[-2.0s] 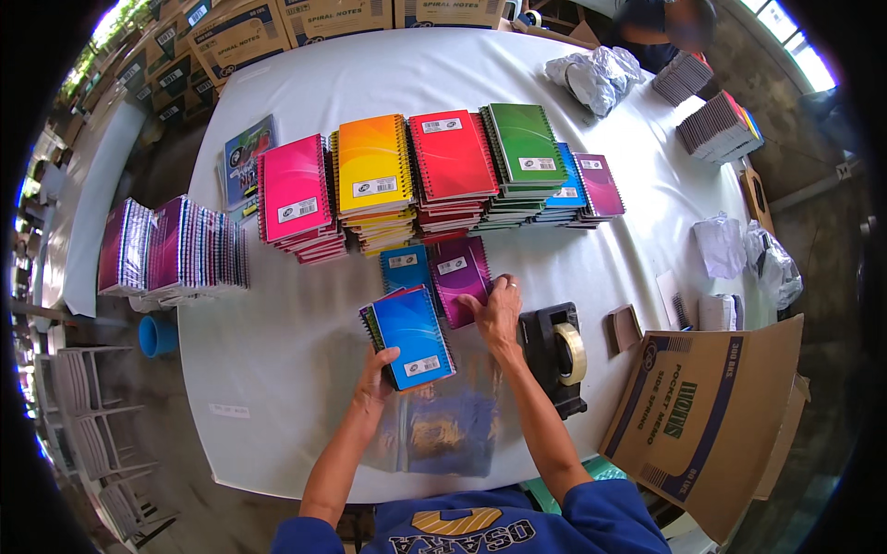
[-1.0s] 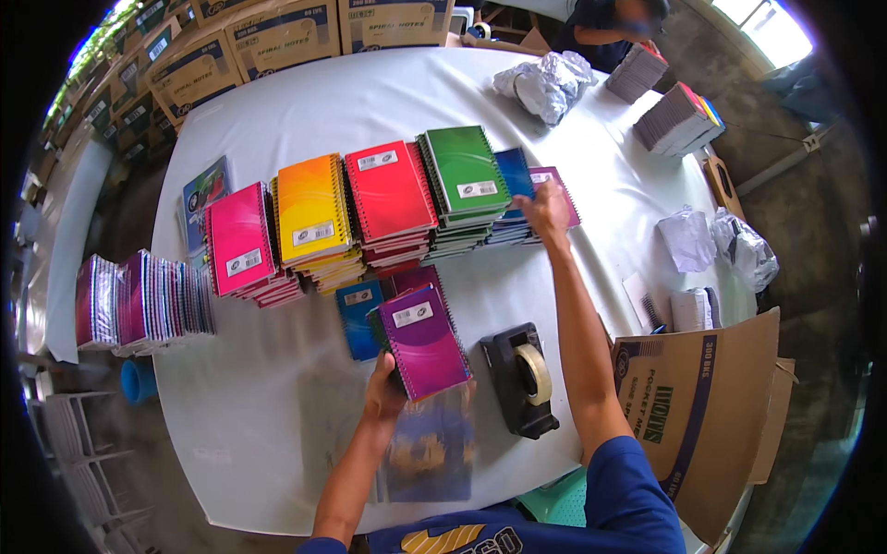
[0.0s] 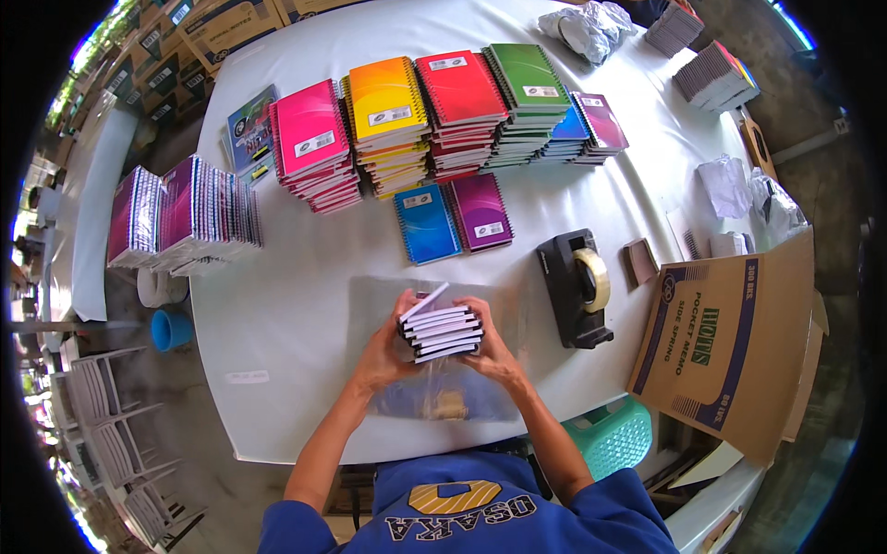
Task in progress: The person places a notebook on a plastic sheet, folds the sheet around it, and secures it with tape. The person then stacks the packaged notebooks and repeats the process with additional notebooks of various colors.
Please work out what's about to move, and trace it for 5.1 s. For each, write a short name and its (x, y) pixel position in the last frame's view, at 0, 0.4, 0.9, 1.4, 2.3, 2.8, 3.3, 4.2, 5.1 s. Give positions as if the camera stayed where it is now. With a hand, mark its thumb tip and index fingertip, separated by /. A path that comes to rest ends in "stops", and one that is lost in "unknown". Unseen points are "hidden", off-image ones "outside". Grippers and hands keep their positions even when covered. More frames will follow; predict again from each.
stack of spiral notebooks with blue and purple outer covers: (441, 330) (433, 344) (440, 328) (439, 334) (430, 349) stops
left hand: (430, 365)/(410, 289) (429, 369)/(404, 292) (435, 344)/(401, 273) (415, 352)/(413, 303) (418, 343)/(418, 331) (419, 343)/(418, 332) (395, 330)/(393, 316) (436, 352)/(413, 311) (416, 348)/(391, 312)
right hand: (448, 359)/(462, 298) (435, 371)/(446, 313) (433, 350)/(452, 303) (438, 348)/(450, 309) (433, 352)/(444, 330) (438, 354)/(460, 338) (519, 373)/(528, 374) (415, 396)/(417, 386) (437, 374)/(425, 362)

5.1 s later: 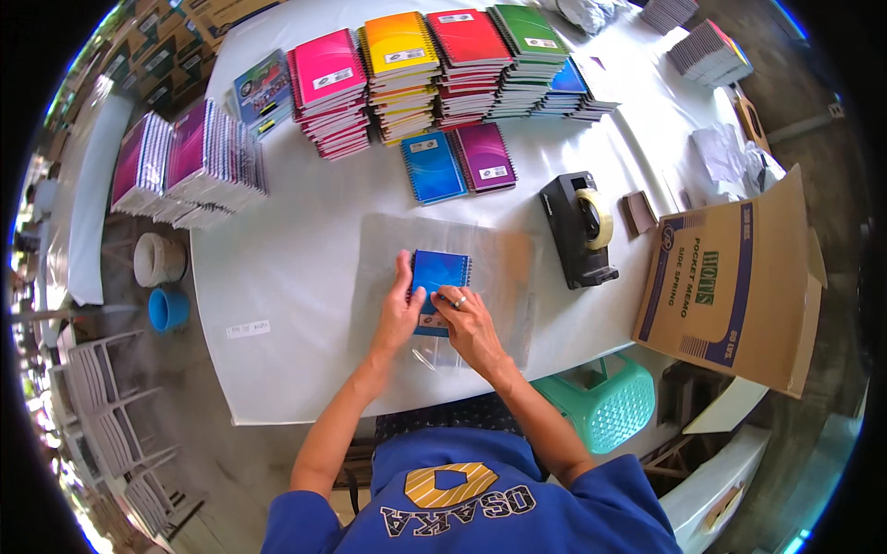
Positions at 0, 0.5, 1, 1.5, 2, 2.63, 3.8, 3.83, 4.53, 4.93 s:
clear plastic sheet: (439, 298) (435, 307) (430, 310) (423, 314) (419, 303) (407, 303) (437, 291) (438, 291) (445, 297) (459, 302)
left hand: (423, 289)/(399, 252) (377, 317)/(364, 287) (383, 341)/(378, 317) (379, 340)/(374, 315) (369, 337)/(348, 313) (399, 347)/(391, 318) (423, 280)/(452, 284) (424, 280)/(453, 284) (428, 279)/(486, 251) (427, 279)/(497, 240)
right hand: (445, 313)/(434, 300) (442, 321)/(427, 302) (434, 319)/(426, 304) (443, 317)/(428, 302) (446, 317)/(430, 301) (403, 318)/(417, 310) (465, 325)/(444, 304) (464, 326)/(441, 304) (491, 303)/(477, 293) (599, 262)/(600, 267)

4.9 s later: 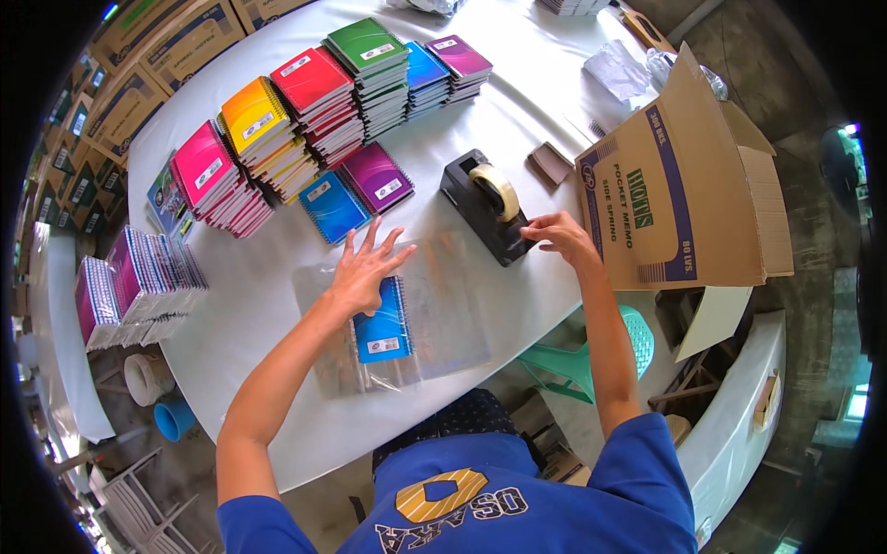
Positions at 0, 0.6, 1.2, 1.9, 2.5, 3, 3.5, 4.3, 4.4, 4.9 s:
stack of spiral notebooks with blue and purple outer covers: (380, 320) (383, 318) (396, 317) (389, 326) (403, 301) (407, 300) (404, 294) (410, 294) (407, 298) (405, 303)
clear plastic sheet: (381, 327) (384, 325) (396, 324) (389, 326) (403, 304) (407, 300) (404, 294) (410, 294) (407, 298) (405, 303)
left hand: (366, 311)/(415, 250) (369, 315)/(409, 240) (377, 313)/(415, 239) (375, 318)/(358, 291) (385, 341)/(356, 295) (390, 335)/(393, 303) (390, 325)/(398, 303) (391, 323)/(406, 285) (387, 332)/(402, 291) (380, 327)/(400, 292)
right hand: (523, 229)/(528, 233) (472, 295)/(486, 292) (385, 318)/(404, 301) (391, 324)/(411, 284) (431, 336)/(445, 282) (418, 337)/(418, 299) (417, 318)/(417, 300) (425, 297)/(407, 289) (444, 287)/(421, 282) (534, 236)/(530, 241)

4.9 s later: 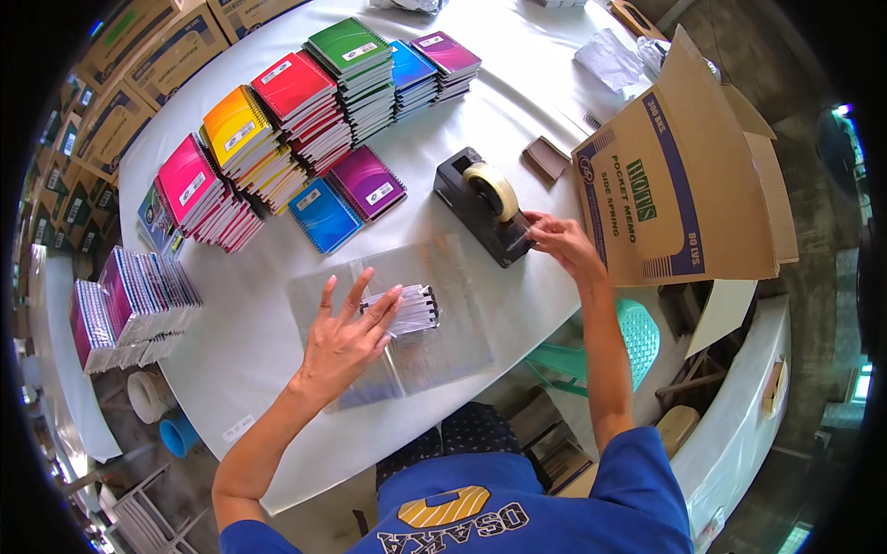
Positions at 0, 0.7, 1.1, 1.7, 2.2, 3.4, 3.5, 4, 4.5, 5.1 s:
stack of spiral notebooks with blue and purple outer covers: (403, 312) (410, 314) (412, 312) (391, 297) (399, 300) (404, 294) stops
clear plastic sheet: (403, 312) (410, 314) (412, 312) (383, 301) (399, 303) (404, 294) (409, 293) (422, 298) (410, 298) (409, 293)
left hand: (379, 338)/(397, 301) (392, 338)/(404, 301) (408, 322)/(408, 268) (364, 377)/(309, 310) (374, 320)/(323, 244) (398, 331)/(390, 297) (386, 327)/(371, 295) (397, 344)/(390, 316) (404, 335)/(404, 310) (397, 296)/(381, 252)
right hand: (535, 235)/(531, 240) (407, 335)/(408, 349) (415, 337)/(427, 349) (418, 314)/(381, 271) (453, 315)/(432, 295) (414, 342)/(407, 309) (402, 339)/(397, 319) (483, 300)/(478, 262) (435, 322)/(422, 300) (418, 293)/(419, 267)

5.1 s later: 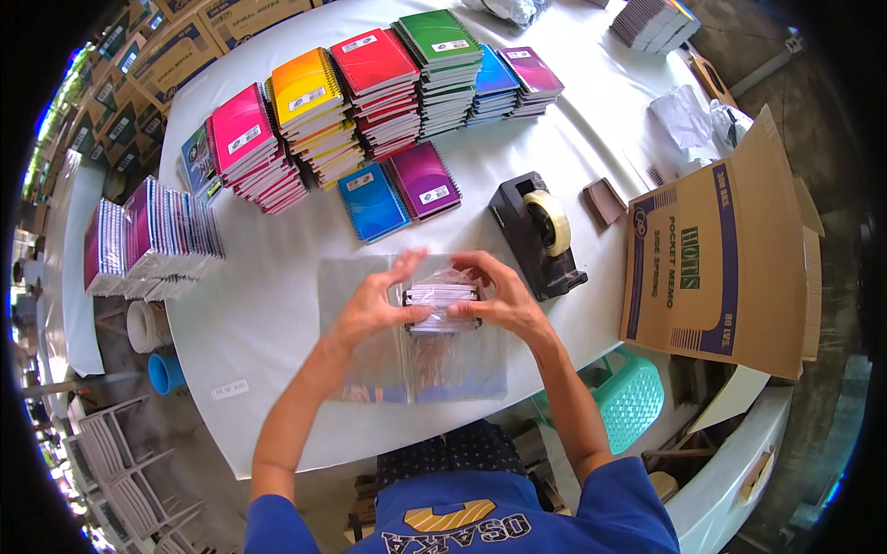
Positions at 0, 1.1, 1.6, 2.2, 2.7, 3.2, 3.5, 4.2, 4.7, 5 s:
stack of spiral notebooks with blue and purple outer covers: (442, 307) (443, 321) (447, 321) (446, 319) (454, 322) (444, 347) (272, 283) (140, 220) (114, 218) (114, 218)
clear plastic sheet: (442, 305) (443, 321) (447, 321) (446, 319) (454, 322) (444, 347) (272, 283) (140, 220) (114, 218) (114, 218)
left hand: (429, 305)/(423, 256) (410, 352)/(441, 312) (410, 348)/(438, 311) (414, 345)/(442, 310) (438, 337)/(459, 294) (429, 374)/(449, 338) (120, 283)/(98, 265) (96, 242)/(100, 225) (60, 294)/(47, 293) (212, 247)/(187, 218)
right hand: (451, 307)/(457, 281) (490, 329)/(474, 311) (575, 272)/(571, 279) (502, 326)/(497, 338) (454, 342)/(453, 357) (476, 332)/(464, 328) (282, 270)/(291, 239) (140, 208)/(155, 185) (367, 158)/(377, 161) (538, 97)/(527, 82)

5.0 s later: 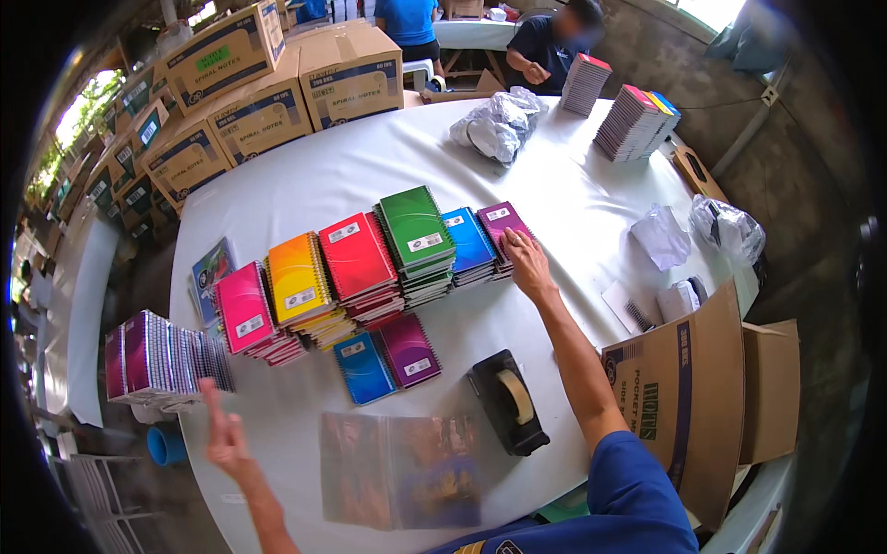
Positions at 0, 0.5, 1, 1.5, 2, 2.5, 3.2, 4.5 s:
plum spiral notebook: (506, 230) (473, 326) (421, 341) (411, 352) stops
bunch of assorted colored spiral notebooks: (409, 350) (409, 350) (354, 394) (323, 414) (347, 406) (386, 352) (375, 355) (312, 395)
left hand: (228, 414)/(205, 387) (441, 312)/(474, 308) (335, 386)/(355, 377) (312, 415)/(318, 403) (323, 403)/(348, 395) (360, 348)/(376, 338) (336, 353)/(360, 339) (271, 392)/(303, 376)
right hand: (514, 255)/(504, 239) (493, 339)/(483, 324) (427, 347)/(441, 339) (373, 396)/(364, 377) (360, 432)/(347, 427) (456, 222)/(477, 217) (393, 293)/(378, 281) (277, 333)/(252, 321)

